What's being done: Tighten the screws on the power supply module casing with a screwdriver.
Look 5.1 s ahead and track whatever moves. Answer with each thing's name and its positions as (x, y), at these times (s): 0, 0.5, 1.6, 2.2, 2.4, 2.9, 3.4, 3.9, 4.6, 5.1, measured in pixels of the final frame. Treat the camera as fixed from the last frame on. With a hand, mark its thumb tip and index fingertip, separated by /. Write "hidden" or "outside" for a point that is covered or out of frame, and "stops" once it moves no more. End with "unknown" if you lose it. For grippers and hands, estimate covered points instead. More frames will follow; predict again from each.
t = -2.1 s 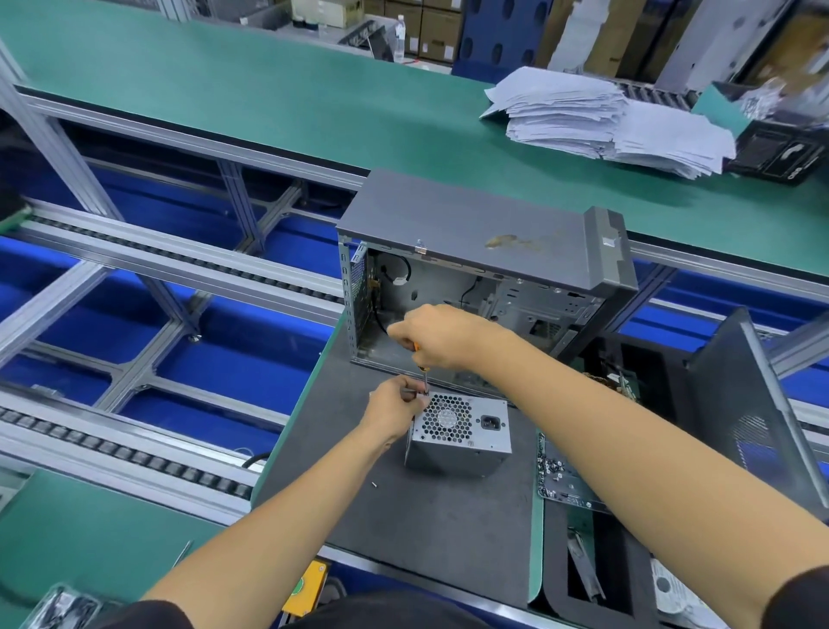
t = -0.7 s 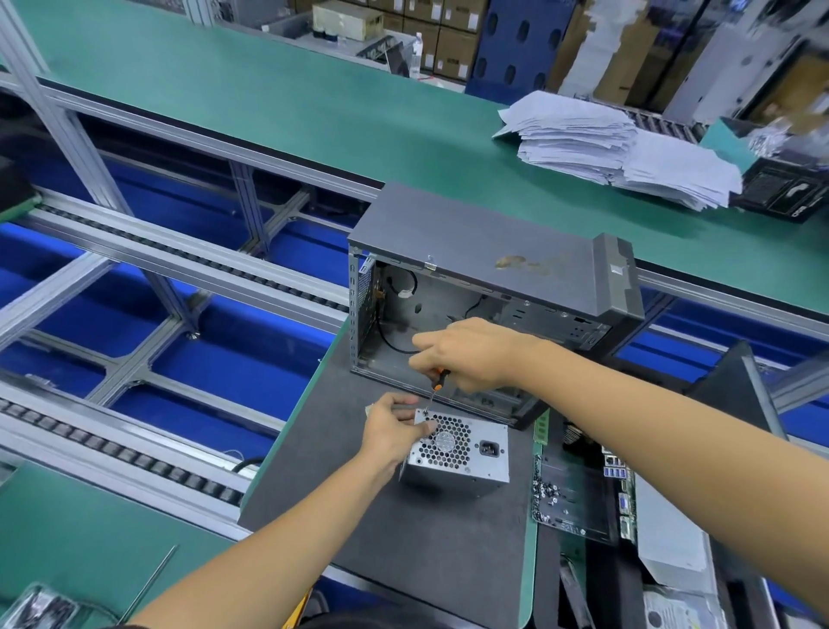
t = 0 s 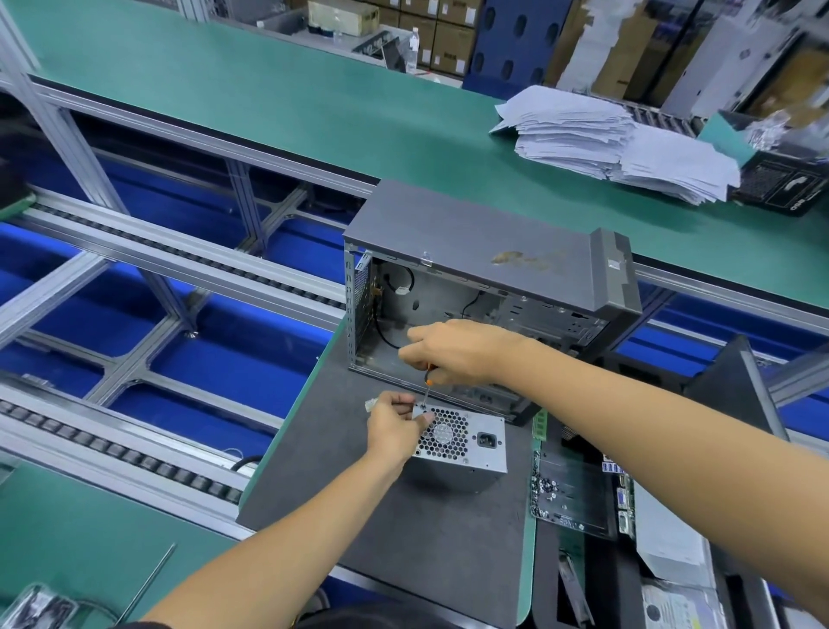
left hand: (431, 413)/(411, 402) (430, 411)/(401, 404) (429, 414)/(397, 407) (431, 415)/(401, 406) (433, 412)/(405, 404) (431, 413)/(400, 403) (432, 415)/(403, 406) (431, 403)/(427, 398) (432, 402)/(429, 402) (434, 403)/(427, 395)
right hand: (437, 369)/(431, 365) (432, 364)/(402, 357) (428, 362)/(431, 351) (449, 358)/(444, 354) (438, 361)/(442, 355) (428, 356)/(428, 350) (440, 369)/(421, 376) (437, 356)/(433, 340) (435, 355)/(439, 353) (426, 378)/(423, 376)

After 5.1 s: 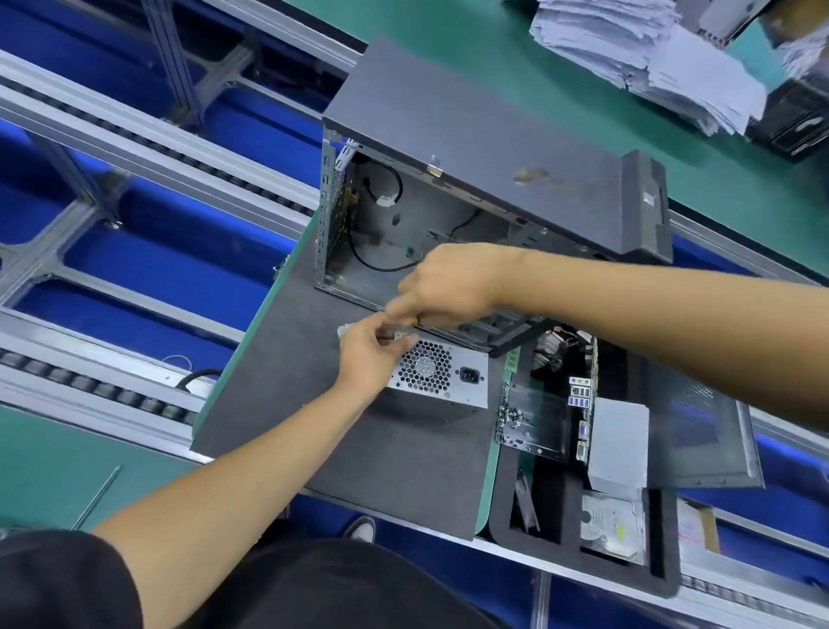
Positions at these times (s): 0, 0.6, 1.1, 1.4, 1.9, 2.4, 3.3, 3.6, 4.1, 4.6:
orange and black screwdriver: (418, 322) (424, 319) (425, 310) (417, 308) (420, 307) (416, 319) (431, 311) (433, 308) (438, 291) (413, 309)
left hand: (417, 337)/(411, 328) (416, 337)/(412, 337) (418, 336)/(412, 335) (418, 337)/(411, 330) (420, 341)/(408, 322) (417, 340)/(408, 341) (421, 338)/(413, 331) (422, 346)/(407, 321) (439, 302)/(433, 278) (426, 298)/(417, 284)
right hand: (417, 313)/(413, 310) (436, 308)/(418, 317) (434, 301)/(410, 294) (422, 291)/(429, 284) (423, 298)/(423, 294) (430, 312)/(397, 306) (444, 297)/(446, 296) (436, 276)/(440, 289) (422, 273)/(424, 282) (413, 319)/(415, 341)

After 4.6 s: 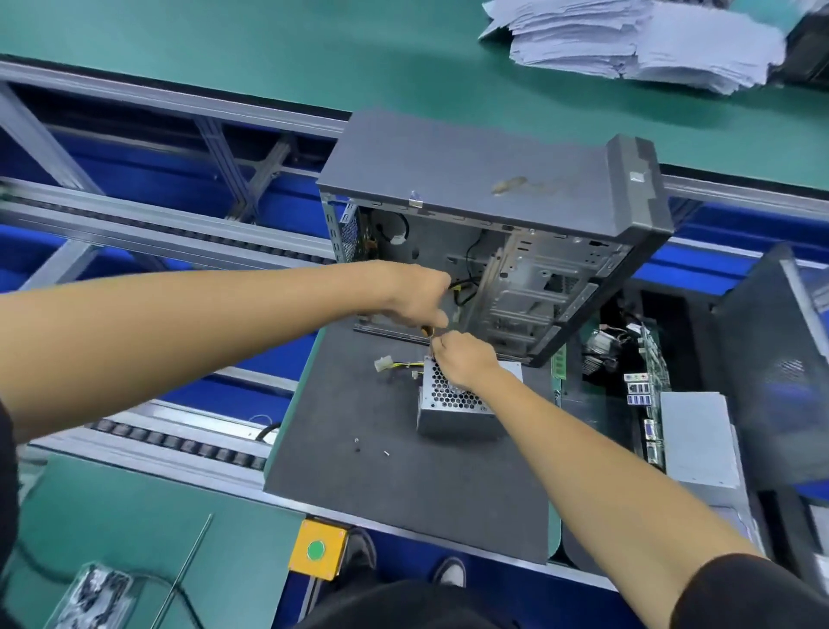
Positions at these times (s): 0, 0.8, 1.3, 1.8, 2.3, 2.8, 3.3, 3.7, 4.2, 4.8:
orange and black screwdriver: (429, 331) (439, 335) (438, 345) (433, 331) (442, 347) (395, 345) (434, 372) (475, 365) (484, 356) (477, 354)
small silver screw: (386, 454) (386, 454) (386, 454) (386, 454) (386, 454) (386, 454) (386, 454) (404, 426) (430, 387) (435, 400)
left hand: (438, 318)/(428, 307) (435, 327)/(452, 331) (451, 337)/(448, 327) (450, 331)/(433, 319) (448, 343)/(449, 334) (397, 344)/(379, 321) (376, 465)/(377, 439) (391, 448)/(391, 446) (423, 392)/(428, 389) (436, 403)/(433, 395)
right hand: (440, 342)/(446, 363) (462, 356)/(456, 361) (455, 349)/(452, 359) (451, 348)/(457, 367) (458, 353)/(453, 359) (399, 366)/(409, 341) (419, 369)/(414, 361) (452, 364)/(456, 367) (464, 345)/(471, 365) (463, 354)/(470, 361)

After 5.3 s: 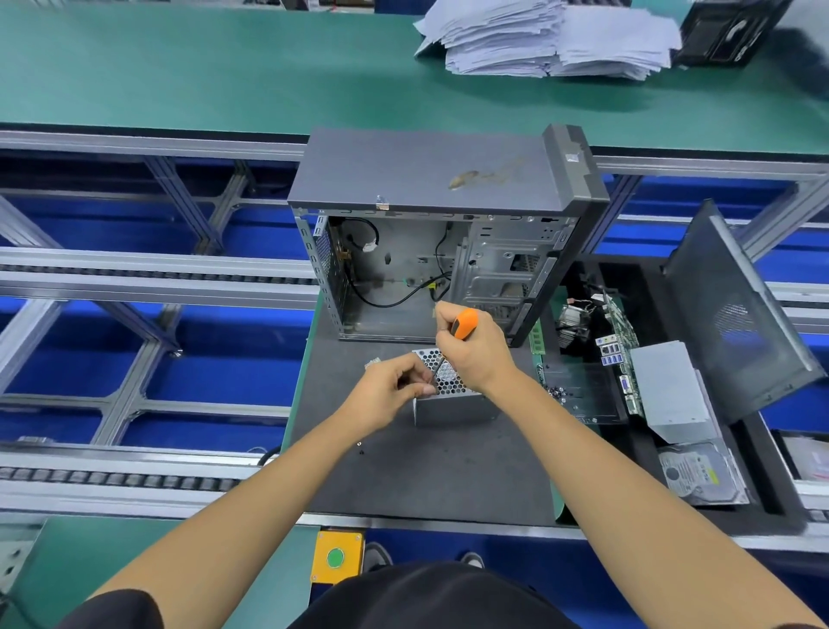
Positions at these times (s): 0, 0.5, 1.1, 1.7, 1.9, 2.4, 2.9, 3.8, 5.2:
orange and black screwdriver: (457, 332) (453, 336) (430, 342) (420, 339) (427, 347) (423, 362) (423, 370) (429, 379) (433, 377)
left hand: (431, 390)/(425, 383) (428, 391)/(427, 388) (432, 399)/(425, 398) (427, 375)/(416, 347) (427, 330)/(398, 335) (435, 325)/(417, 324) (432, 359)/(421, 337) (434, 361)/(439, 353) (425, 341)/(437, 359)
right hand: (445, 339)/(456, 339) (440, 344)/(449, 345) (421, 354)/(431, 349) (411, 353)/(421, 354) (407, 355)/(413, 352) (445, 347)/(445, 329) (442, 346)/(446, 360) (444, 346)/(446, 363) (437, 361)/(448, 368)

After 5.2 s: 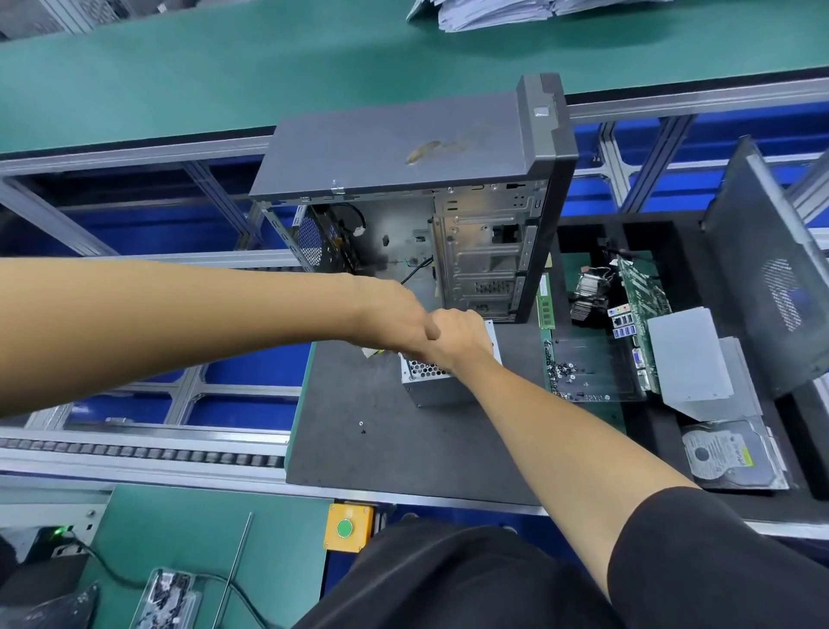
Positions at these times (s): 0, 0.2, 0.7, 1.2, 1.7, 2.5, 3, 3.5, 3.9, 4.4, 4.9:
left hand: (394, 325)/(408, 342) (399, 342)/(425, 348) (409, 326)/(392, 329) (414, 343)/(420, 334) (414, 341)/(406, 333) (398, 349)/(414, 357) (414, 330)/(407, 331) (410, 341)/(422, 327) (415, 361)/(410, 343) (412, 348)/(396, 347) (437, 382)/(442, 378)
right hand: (427, 342)/(438, 349) (428, 343)/(439, 348) (423, 321)/(438, 344) (430, 329)/(437, 346) (426, 327)/(439, 345) (423, 322)/(437, 345) (429, 326)/(440, 346) stops

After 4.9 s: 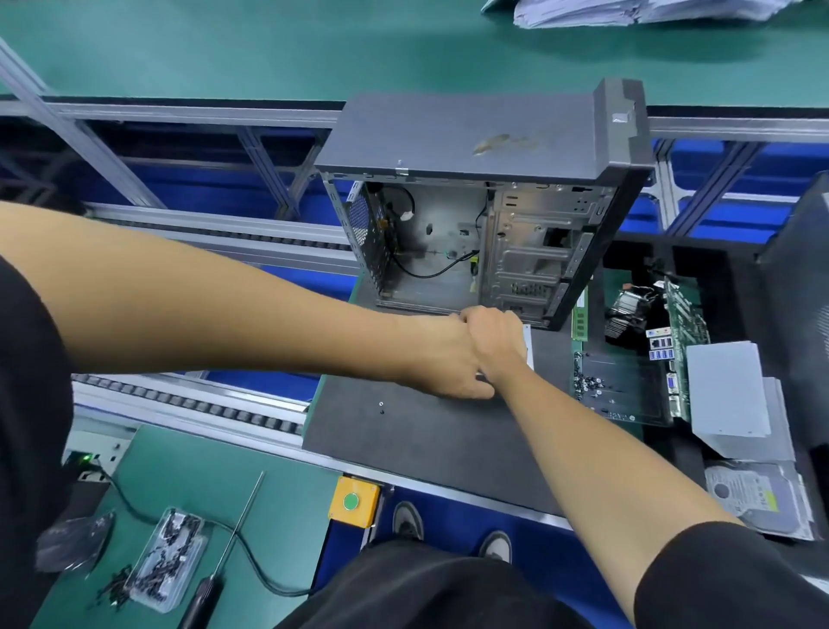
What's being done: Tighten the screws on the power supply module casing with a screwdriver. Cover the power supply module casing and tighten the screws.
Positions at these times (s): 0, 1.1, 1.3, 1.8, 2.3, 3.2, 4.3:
orange and black screwdriver: hidden (401, 356) (404, 360) (390, 379) stops
power supply module with wires: (490, 359) (482, 353) (465, 375) (466, 381) (474, 380) (477, 381) (484, 381)
left hand: (472, 372)/(476, 369) (370, 360)/(386, 352) (374, 365)/(387, 356) (474, 340)/(450, 333) (536, 342)/(536, 340) (520, 338)/(503, 335) (493, 349)/(498, 337)
right hand: (465, 322)/(470, 341) (479, 373)/(481, 349) (466, 402)/(471, 382) (458, 421)/(464, 403) (460, 422)/(466, 411) (455, 426)/(452, 404) (492, 385)/(504, 357)

